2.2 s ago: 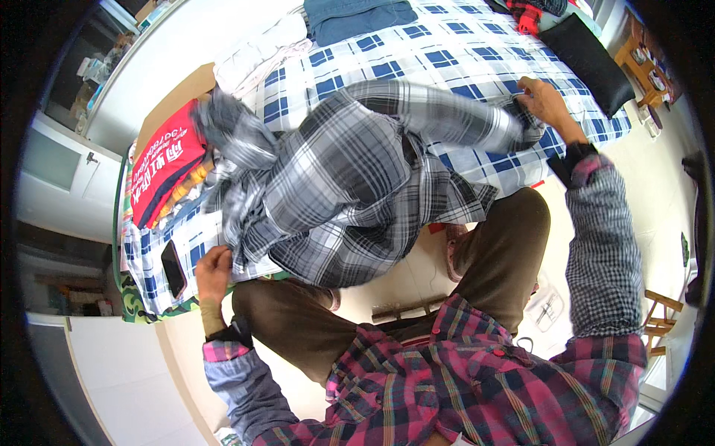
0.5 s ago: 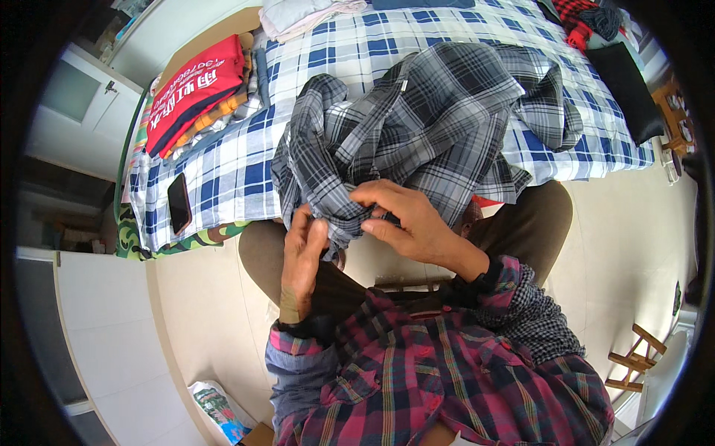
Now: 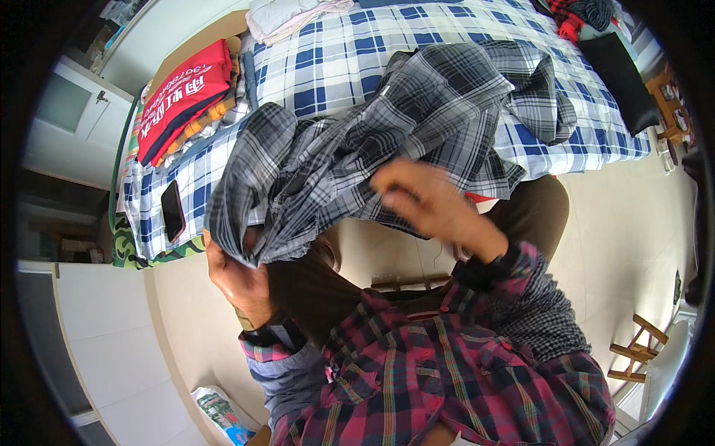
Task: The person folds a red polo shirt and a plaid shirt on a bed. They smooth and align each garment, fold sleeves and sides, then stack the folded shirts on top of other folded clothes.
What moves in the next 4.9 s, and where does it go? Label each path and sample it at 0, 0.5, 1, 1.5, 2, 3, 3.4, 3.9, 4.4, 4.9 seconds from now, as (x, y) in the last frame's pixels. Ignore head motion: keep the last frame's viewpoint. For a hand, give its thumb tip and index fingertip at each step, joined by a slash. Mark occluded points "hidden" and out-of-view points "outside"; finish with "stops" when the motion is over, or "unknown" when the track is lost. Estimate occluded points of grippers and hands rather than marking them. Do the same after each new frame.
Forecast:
grey and black plaid shirt: (397, 134) (377, 157) (366, 158) (368, 144) (335, 18) (360, 86) (352, 87) (354, 78) (345, 81) (361, 121)
left hand: (208, 232)/(217, 210) (240, 246)/(237, 237) (256, 245)/(254, 239) (182, 194)/(183, 184) (183, 150)/(181, 141) (282, 175)/(283, 169) (283, 173)/(288, 167) (283, 177)/(286, 172) (282, 179)/(286, 175) (323, 183)/(328, 183)
right hand: (388, 200)/(382, 182) (432, 118)/(426, 99) (439, 114)/(432, 99) (432, 34)/(435, 36) (491, 15)/(495, 20) (462, 130)/(465, 138) (463, 130)/(465, 137) (463, 134)/(465, 139) (419, 119)/(414, 91) (378, 251)/(375, 239)

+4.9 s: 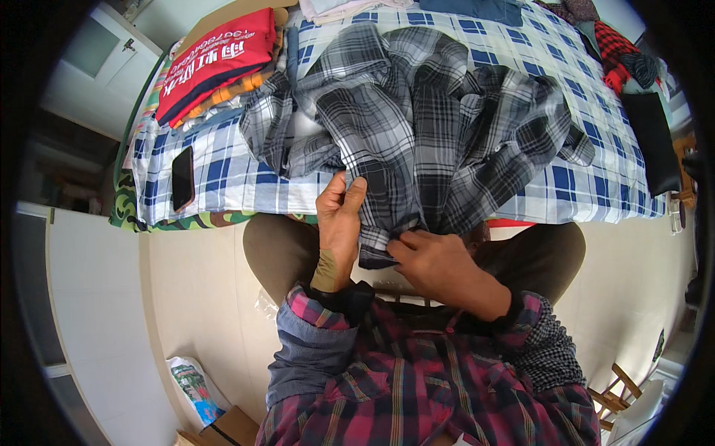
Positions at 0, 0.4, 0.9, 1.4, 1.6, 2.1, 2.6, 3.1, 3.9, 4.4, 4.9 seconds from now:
grey and black plaid shirt: (413, 128) (398, 146) (407, 142) (453, 137) (456, 135) (454, 134) (465, 122) (458, 132) (473, 135) (481, 140) (474, 134)
left hand: (358, 183)/(363, 182) (290, 207)/(307, 191) (435, 243)/(438, 215) (395, 228)/(404, 182) (381, 182)/(391, 148) (391, 157)/(410, 113) (402, 128)/(406, 109) (416, 148)/(425, 108) (448, 165)/(445, 119) (448, 176)/(459, 137) (451, 163)/(455, 128)
right hand: (403, 263)/(402, 250) (424, 195)/(413, 174) (404, 214)/(387, 205) (473, 163)/(462, 148) (456, 155)/(446, 140) (465, 146)/(454, 130) (472, 151)/(461, 133) (486, 157)/(475, 137) (489, 165)/(468, 143) (494, 158)/(484, 133) (480, 170)/(473, 149)

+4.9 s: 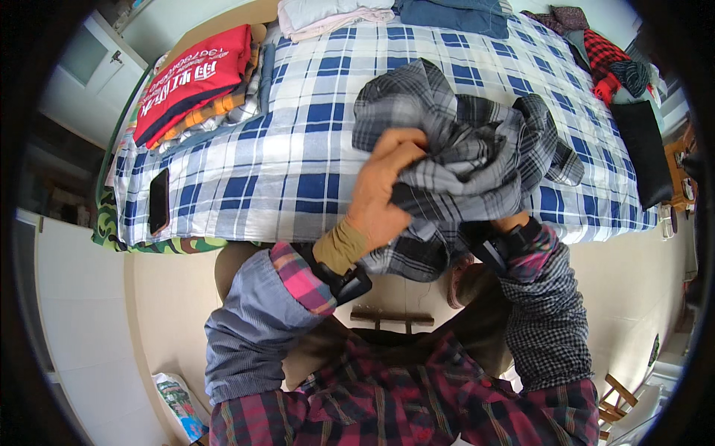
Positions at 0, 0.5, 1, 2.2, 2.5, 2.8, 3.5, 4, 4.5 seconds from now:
grey and black plaid shirt: (452, 156) (458, 158) (450, 160) (377, 145) stops
left hand: (424, 192)/(428, 153) (402, 183)/(405, 149) (380, 179)/(381, 142) (280, 131)/(284, 125) stops
right hand: (460, 193)/(454, 171) (473, 195)/(462, 178) (452, 200)/(440, 177) (487, 152)/(469, 121) stops

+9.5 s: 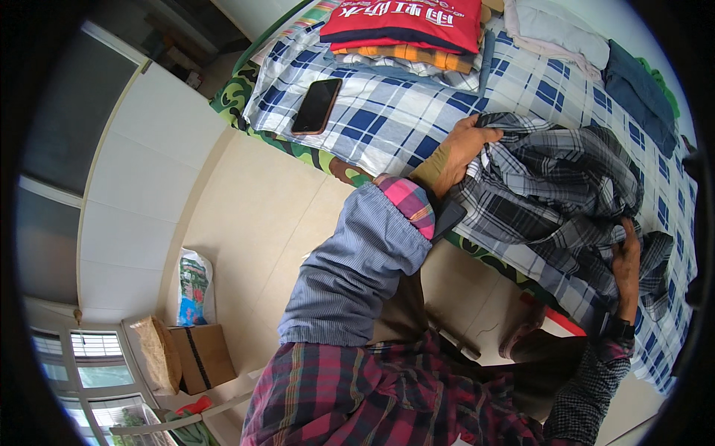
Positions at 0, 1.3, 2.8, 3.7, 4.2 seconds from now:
grey and black plaid shirt: (553, 192) (550, 198) (579, 235) (587, 252) (593, 254)
left hand: (499, 132)/(492, 124) (497, 133)/(497, 128) (548, 341)/(559, 326) (540, 241)/(550, 235) (603, 278)/(617, 227)
right hand: (618, 247)/(622, 218) (624, 247)/(625, 214) (589, 326)/(600, 313) (621, 285)/(622, 276) (581, 290)/(590, 273)

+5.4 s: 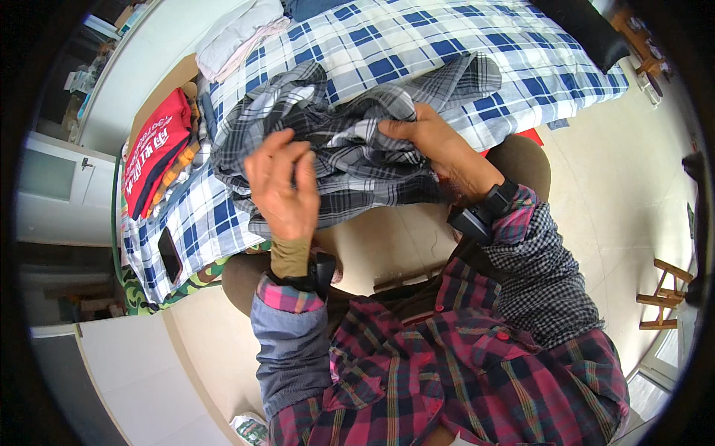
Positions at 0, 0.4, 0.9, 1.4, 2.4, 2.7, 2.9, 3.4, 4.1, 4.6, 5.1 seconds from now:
grey and black plaid shirt: (335, 145) (326, 142) (314, 144) (310, 150) (295, 153) (296, 157) (300, 151) (313, 137) (327, 132) stops
left hand: (311, 155)/(310, 148) (372, 176)/(366, 164) (353, 169)/(353, 165) (369, 145)/(389, 144) (364, 156)/(380, 138) (371, 183)/(369, 161) (338, 168)/(339, 158) (344, 169)/(339, 155) (341, 164)/(330, 149) (306, 143)/(312, 145) (319, 148)/(320, 145)
right hand: (377, 130)/(370, 119) (375, 106)/(362, 112) (368, 179)/(360, 146) (393, 129)/(387, 119) (373, 153)/(365, 133) (349, 174)/(340, 158) (372, 109)/(364, 108) (394, 84)/(370, 96) (410, 100)/(382, 100) (394, 94)/(374, 104) (407, 93)/(413, 82)

